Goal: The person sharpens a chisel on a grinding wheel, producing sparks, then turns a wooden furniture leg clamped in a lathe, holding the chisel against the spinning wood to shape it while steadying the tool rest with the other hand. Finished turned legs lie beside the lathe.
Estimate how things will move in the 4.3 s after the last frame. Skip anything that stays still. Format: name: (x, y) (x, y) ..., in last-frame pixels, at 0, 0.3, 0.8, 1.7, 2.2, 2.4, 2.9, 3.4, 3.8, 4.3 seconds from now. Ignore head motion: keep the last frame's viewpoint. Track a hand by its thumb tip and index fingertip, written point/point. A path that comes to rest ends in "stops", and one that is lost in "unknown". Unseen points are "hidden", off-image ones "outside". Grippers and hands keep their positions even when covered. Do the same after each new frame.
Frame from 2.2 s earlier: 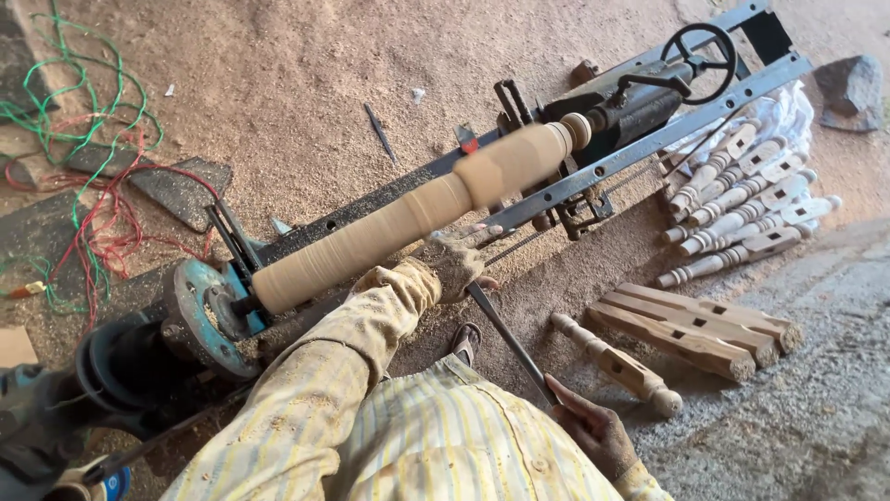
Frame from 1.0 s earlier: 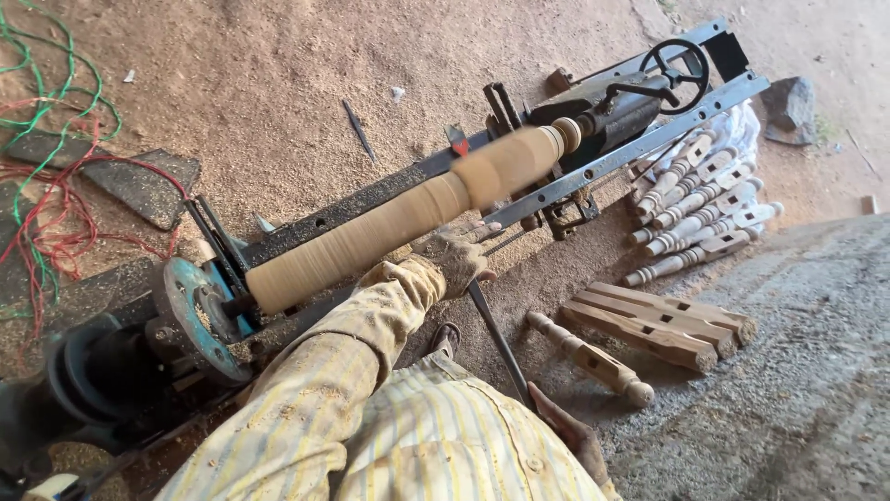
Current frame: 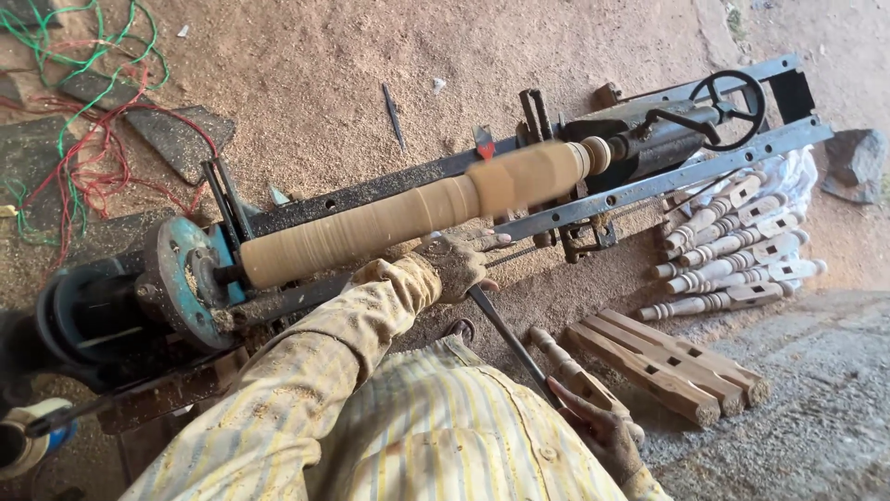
left hand: (494, 290)/(477, 263) (494, 292)/(477, 267) (494, 291)/(485, 263) (511, 285)/(497, 262) (502, 288)/(513, 246) (499, 288)/(495, 264) (503, 285)/(490, 260) (500, 285)/(489, 259) (501, 284)/(491, 257) (499, 288)/(479, 266)
right hand: (559, 420)/(553, 379) (579, 404)/(566, 370) (553, 437)/(554, 389) (522, 443)/(535, 397) (557, 425)/(553, 387) (568, 408)/(560, 371) (568, 414)/(553, 381) (537, 431)/(540, 392) (524, 435)/(532, 396) (554, 420)/(548, 385)

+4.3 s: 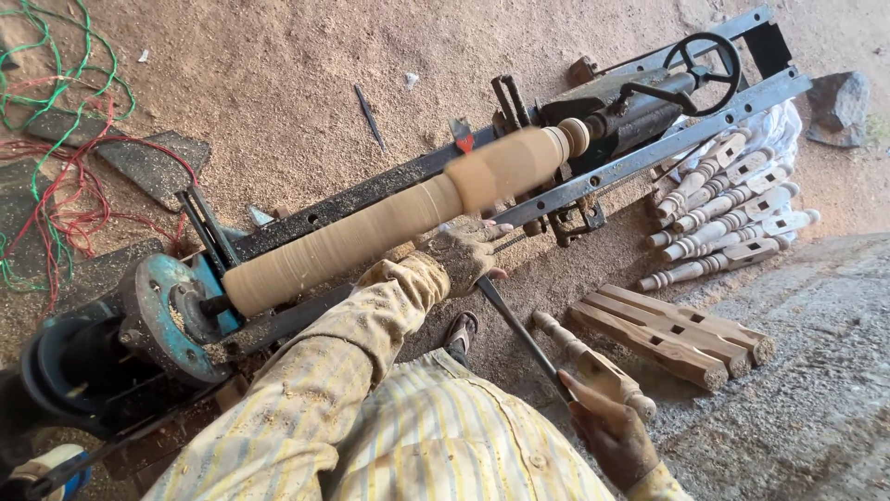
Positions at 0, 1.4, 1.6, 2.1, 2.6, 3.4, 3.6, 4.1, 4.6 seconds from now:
long metal turning chisel: (520, 333) (511, 333) (512, 334) (518, 329) (523, 324) (517, 327) (521, 326) (529, 322) (532, 315)
left hand: (503, 283)/(481, 263) (496, 273)/(478, 254) (476, 276)/(462, 260) (502, 274)/(483, 257) (504, 270)/(486, 254) (508, 275)/(494, 258) stops
right hand: (571, 411)/(562, 376) (538, 425)/(543, 387) (541, 422)/(544, 388) (558, 415)/(554, 376) (576, 396)/(566, 361) (563, 418)/(560, 379) (570, 415)/(565, 378) (585, 393)/(575, 356) (594, 382)/(582, 348)

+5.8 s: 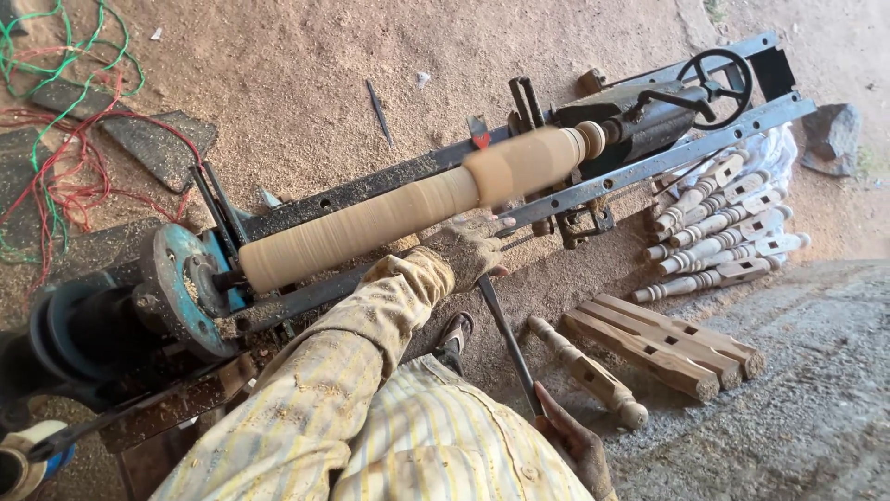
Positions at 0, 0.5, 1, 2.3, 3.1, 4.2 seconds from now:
long metal turning chisel: (509, 338) (501, 342) (511, 341) (500, 341) (488, 345) (521, 335)
left hand: (506, 276)/(497, 254) (501, 283)/(494, 259) (489, 285)/(483, 268) (487, 283)/(482, 263) (493, 279)/(491, 254) (487, 284)/(478, 271)
right hand: (537, 429)/(540, 391) (527, 432)/(533, 395) (556, 418)/(550, 381) (536, 430)/(540, 390) (509, 436)/(514, 402) (579, 401)/(565, 368)

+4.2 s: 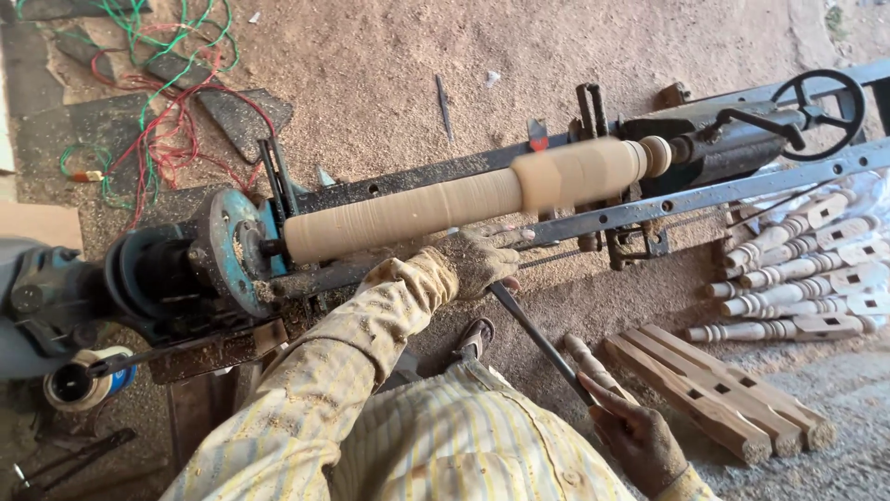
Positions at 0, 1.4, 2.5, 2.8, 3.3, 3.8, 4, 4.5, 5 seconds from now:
long metal turning chisel: (540, 338) (502, 348) (518, 343) (506, 346) (490, 351) (485, 348) (487, 345) (507, 339) (504, 335)
left hand: (510, 282)/(503, 268) (512, 284)/(514, 255) (495, 297)/(496, 274) (493, 289)/(498, 265) (496, 280)/(507, 250) (496, 278)/(509, 249) (497, 280)/(511, 251) (486, 276)/(496, 247) (481, 275)/(492, 247)
right hand: (593, 416)/(583, 380) (514, 449)/(528, 412) (577, 420)/(565, 384) (540, 445)/(546, 405) (513, 454)/(523, 414) (495, 448)/(509, 414) (501, 443)/(512, 411) (546, 425)/(543, 386) (551, 414)/(545, 375)

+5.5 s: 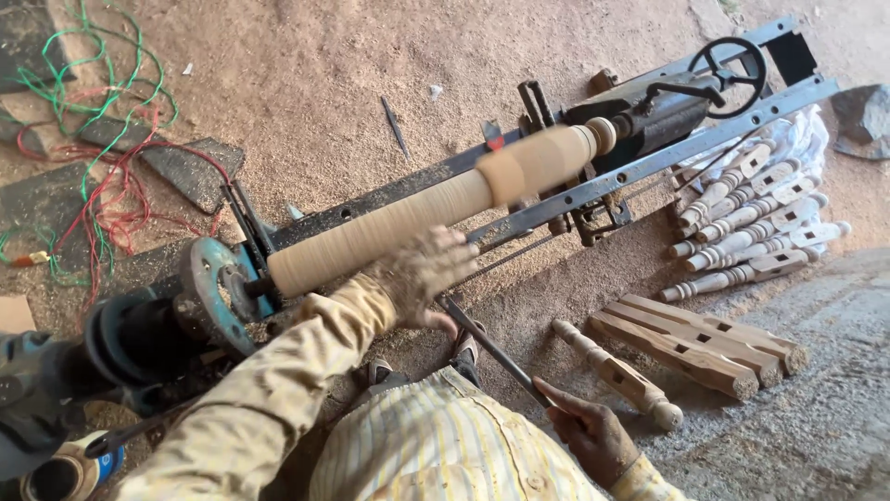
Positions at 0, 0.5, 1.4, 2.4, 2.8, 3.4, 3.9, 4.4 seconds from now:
long metal turning chisel: (498, 355) (466, 335) (532, 337) (513, 344) (514, 342) (498, 346) (487, 348) (478, 351)
left hand: (456, 333)/(468, 261) (462, 209)/(432, 177) (519, 292)/(528, 249) (488, 290)/(500, 247) (490, 297)/(503, 250) (471, 302)/(485, 254) (457, 298)/(471, 255) (432, 303)/(446, 265)
right hand: (549, 418)/(536, 380) (536, 417)/(526, 382) (577, 430)/(578, 392) (575, 422)/(564, 382) (581, 416)/(565, 381) (557, 411)/(541, 373) (548, 420)/(536, 385) (516, 445)/(522, 404)

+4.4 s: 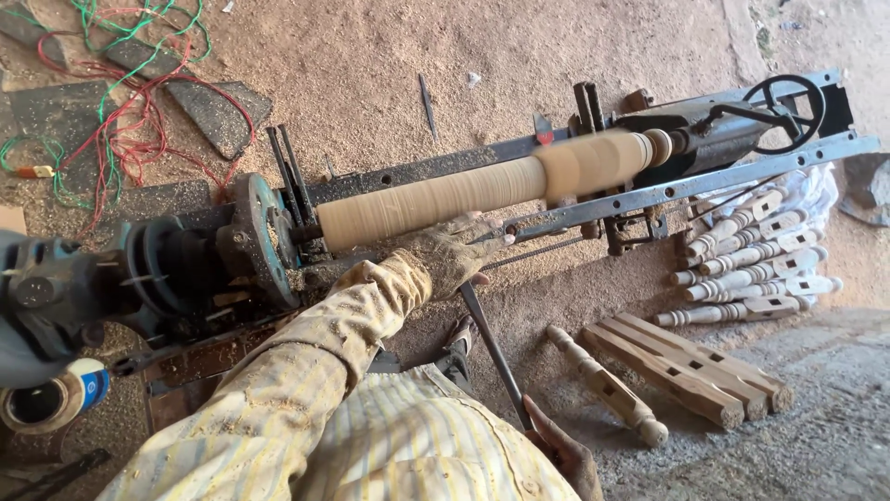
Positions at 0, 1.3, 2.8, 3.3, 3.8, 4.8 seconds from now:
long metal turning chisel: (492, 345) (483, 342) (487, 345) (487, 341) (473, 350) (487, 341)
left hand: (448, 292)/(469, 257) (457, 289)/(481, 255) (477, 295)/(499, 253) (464, 296)/(485, 257) (468, 293)/(489, 254) (470, 291)/(489, 253)
right hand: (523, 440)/(530, 401) (502, 437)/(510, 405) (527, 437)/(534, 394) (538, 421)/(531, 382) (505, 447)/(516, 402) (534, 425)/(529, 388)

